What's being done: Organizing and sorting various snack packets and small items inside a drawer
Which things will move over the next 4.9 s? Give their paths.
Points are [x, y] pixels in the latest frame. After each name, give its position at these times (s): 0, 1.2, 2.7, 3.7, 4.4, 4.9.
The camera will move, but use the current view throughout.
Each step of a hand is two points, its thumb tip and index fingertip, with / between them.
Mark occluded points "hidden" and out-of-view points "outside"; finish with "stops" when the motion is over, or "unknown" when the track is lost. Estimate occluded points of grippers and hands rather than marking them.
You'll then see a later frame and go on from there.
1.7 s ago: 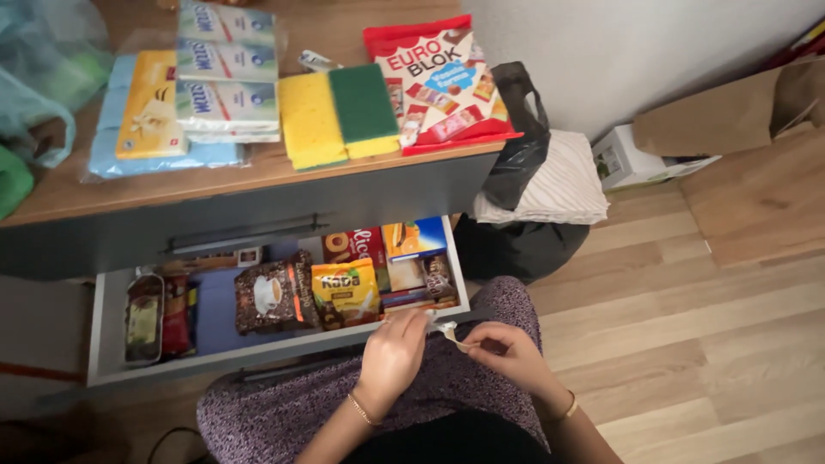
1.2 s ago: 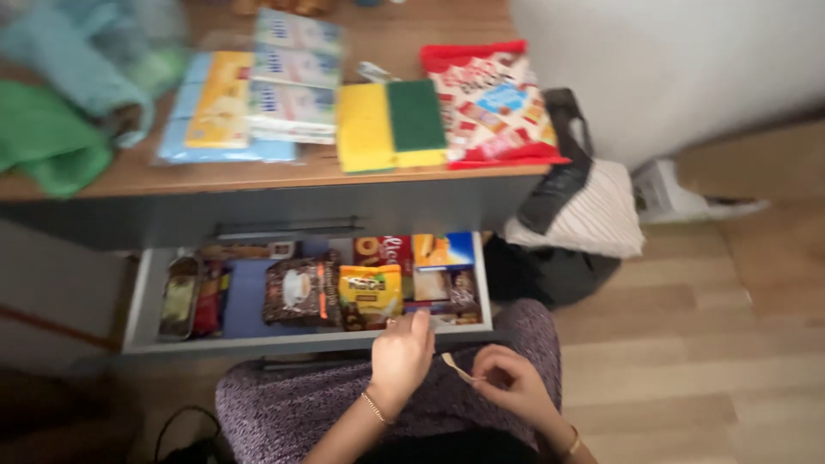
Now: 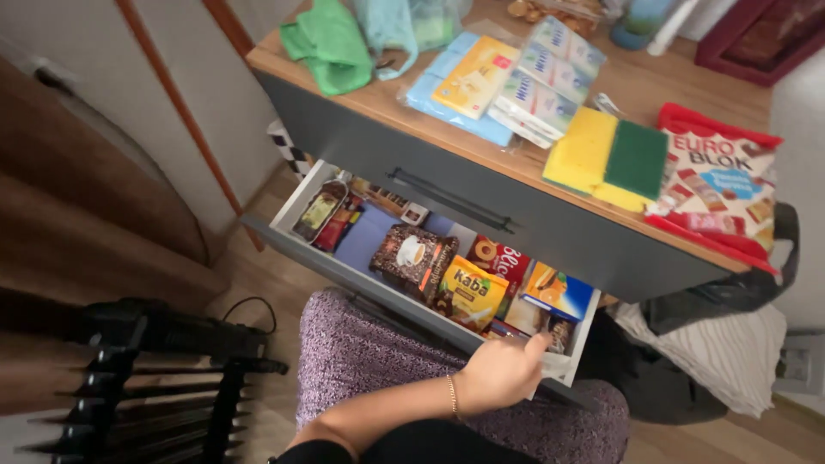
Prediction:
brown coffee bag with cup picture: [414, 259] [414, 259] [414, 259] [400, 259] [401, 252] [383, 273]
left hand: [530, 365]/[545, 337] [492, 336]/[497, 325] [372, 297]/[370, 274] [348, 297]/[336, 273] [352, 295]/[341, 272] [346, 316]/[347, 280]
right hand: [608, 424]/[624, 405] [712, 246]/[744, 230] [449, 327]/[446, 322] [396, 256]/[424, 239] [406, 260]/[423, 240] [414, 287]/[434, 273]

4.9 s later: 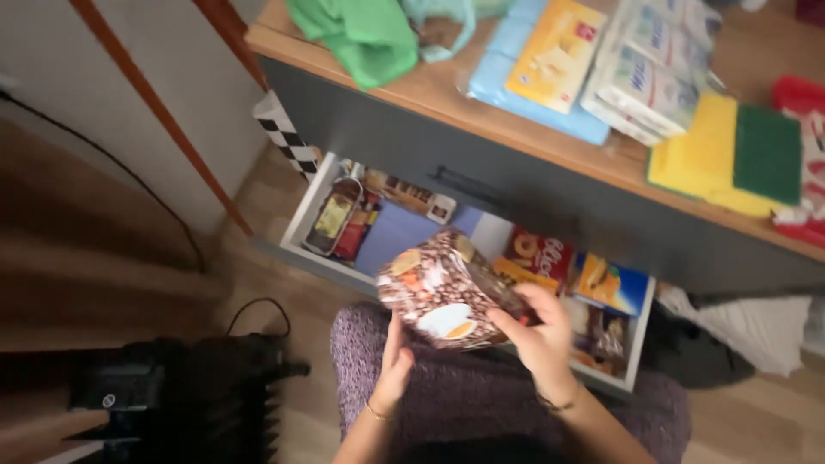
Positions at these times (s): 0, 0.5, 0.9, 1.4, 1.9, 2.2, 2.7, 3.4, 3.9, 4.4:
brown coffee bag with cup picture: [446, 294] [423, 317] [385, 342] [404, 349] [401, 345] [389, 333] [402, 347] [415, 366] [403, 379] [404, 361]
brown and white wafer box: [410, 195] [410, 195] [410, 195] [422, 184] [425, 183] [434, 197] [417, 218] [417, 218] [417, 218] [405, 211]
left hand: [409, 348]/[396, 298] [418, 358]/[409, 304] [382, 350]/[377, 315] [357, 337]/[360, 308] [307, 354]/[323, 327] [364, 302]/[381, 279] [383, 351]/[396, 337] [390, 374]/[397, 370] [379, 371]/[391, 362] [376, 372]/[390, 355]
right hand: [488, 311]/[508, 292] [443, 371]/[463, 281] [438, 324]/[429, 279] [450, 196]/[458, 198] [456, 184]/[446, 186] [460, 201]/[462, 212] [436, 255]/[440, 264] [445, 175]/[457, 187] [431, 192]/[436, 192] [379, 251]/[395, 211]

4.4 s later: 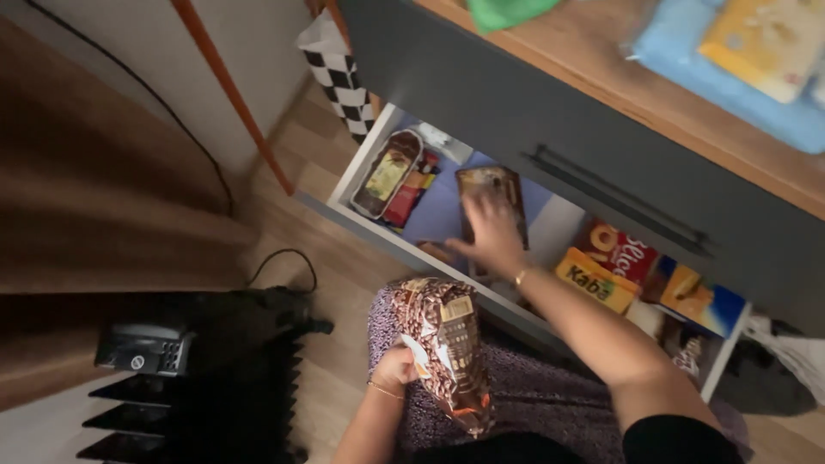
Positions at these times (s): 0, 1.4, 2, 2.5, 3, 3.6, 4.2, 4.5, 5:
brown coffee bag with cup picture: [446, 351] [439, 352] [444, 352] [456, 350] [458, 352] [453, 352] [448, 346] [431, 332] [432, 330]
brown and white wafer box: [491, 206] [527, 191] [543, 201] stops
small orange sachet: [436, 251] [436, 251] [439, 223] [435, 226] [442, 230] stops
silvery white packet: [445, 143] [445, 143] [445, 143] [445, 143] [438, 133] [448, 139] [464, 154] [519, 248] [662, 334]
left hand: [418, 360]/[432, 343] [418, 359]/[429, 344] [420, 356]/[435, 335] [427, 363]/[446, 339] [431, 364]/[450, 342] [432, 364]/[448, 340] [427, 352]/[437, 330] [406, 336]/[414, 327] [413, 351]/[417, 327]
right hand: [446, 242]/[465, 197] [518, 211]/[515, 167] [442, 238]/[443, 204] [445, 228]/[434, 203] [457, 132]/[461, 135] [467, 144]/[477, 156] [484, 162]/[489, 165] [540, 263]/[547, 251] [680, 356]/[689, 362]

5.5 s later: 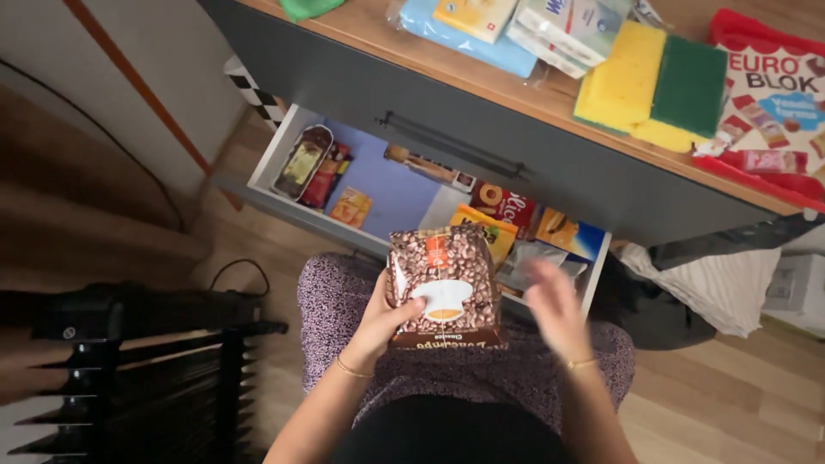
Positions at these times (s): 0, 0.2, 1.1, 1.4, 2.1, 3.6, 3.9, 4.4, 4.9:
brown coffee bag with cup picture: [443, 287] [440, 297] [420, 207] [421, 214] [426, 218] [407, 218] stops
left hand: [431, 307]/[404, 264] [424, 311]/[399, 266] [418, 197]/[402, 177] [417, 202]/[400, 183] [414, 181]/[405, 208] [382, 226]/[391, 208] [354, 250]/[350, 227] [346, 252]/[346, 239] [339, 252]/[342, 242]
right hand: [528, 290]/[532, 264] [453, 323]/[476, 272] [477, 281]/[479, 267] [474, 283]/[474, 273] [470, 283]/[470, 280] [468, 285]/[468, 280] [461, 283]/[466, 281] [359, 218]/[359, 210] [302, 181]/[310, 179]

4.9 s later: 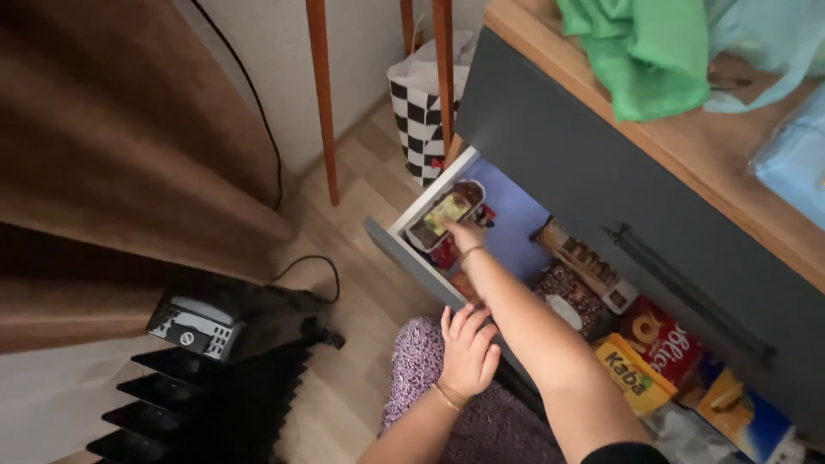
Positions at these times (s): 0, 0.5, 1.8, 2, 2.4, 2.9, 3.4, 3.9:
white tray of dates with yellow-green label: [445, 215] [506, 254] [425, 402] [428, 404] [494, 400] outside outside outside
bunch of red and blue snack packets: [451, 246] [451, 246] [463, 237] [478, 237] [632, 372] outside outside outside
left hand: [495, 346]/[495, 329] [496, 350]/[499, 328] [431, 404]/[415, 377] [432, 404]/[417, 376] [467, 386]/[474, 360] [627, 444]/[688, 453] [640, 460]/[638, 444] outside
right hand: [438, 217]/[443, 215] [514, 263]/[508, 256] [456, 239]/[462, 233] [471, 246]/[475, 237] [632, 384]/[651, 386] [690, 451]/[726, 428] outside outside

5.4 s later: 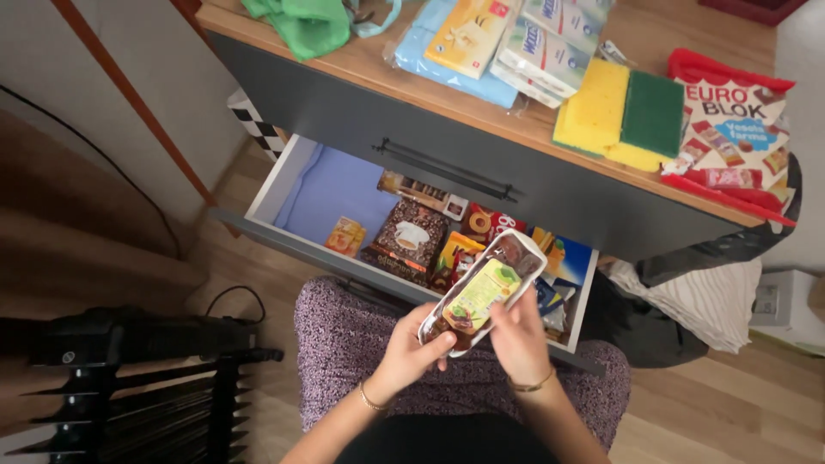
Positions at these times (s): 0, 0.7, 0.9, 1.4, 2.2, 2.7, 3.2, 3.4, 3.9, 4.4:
white tray of dates with yellow-green label: [482, 294] [462, 275] [465, 277] [477, 277] [569, 288] [501, 297] [494, 279] [497, 288] [500, 301] [502, 302]
left hand: [454, 338]/[455, 319] [443, 334]/[450, 312] [443, 336]/[451, 307] [466, 338]/[464, 295] [435, 299]/[429, 265] [436, 299]/[431, 270] [458, 345]/[453, 283] [477, 373]/[458, 293] [472, 401]/[456, 313] [472, 406]/[457, 316]
right hand: [494, 305]/[500, 259] [458, 331]/[465, 278] [461, 333]/[466, 279] [466, 338]/[484, 262] [604, 314]/[531, 270] [496, 324]/[508, 257] [479, 310]/[516, 258] [492, 318]/[522, 263] [516, 336]/[531, 266] [516, 344]/[523, 270]

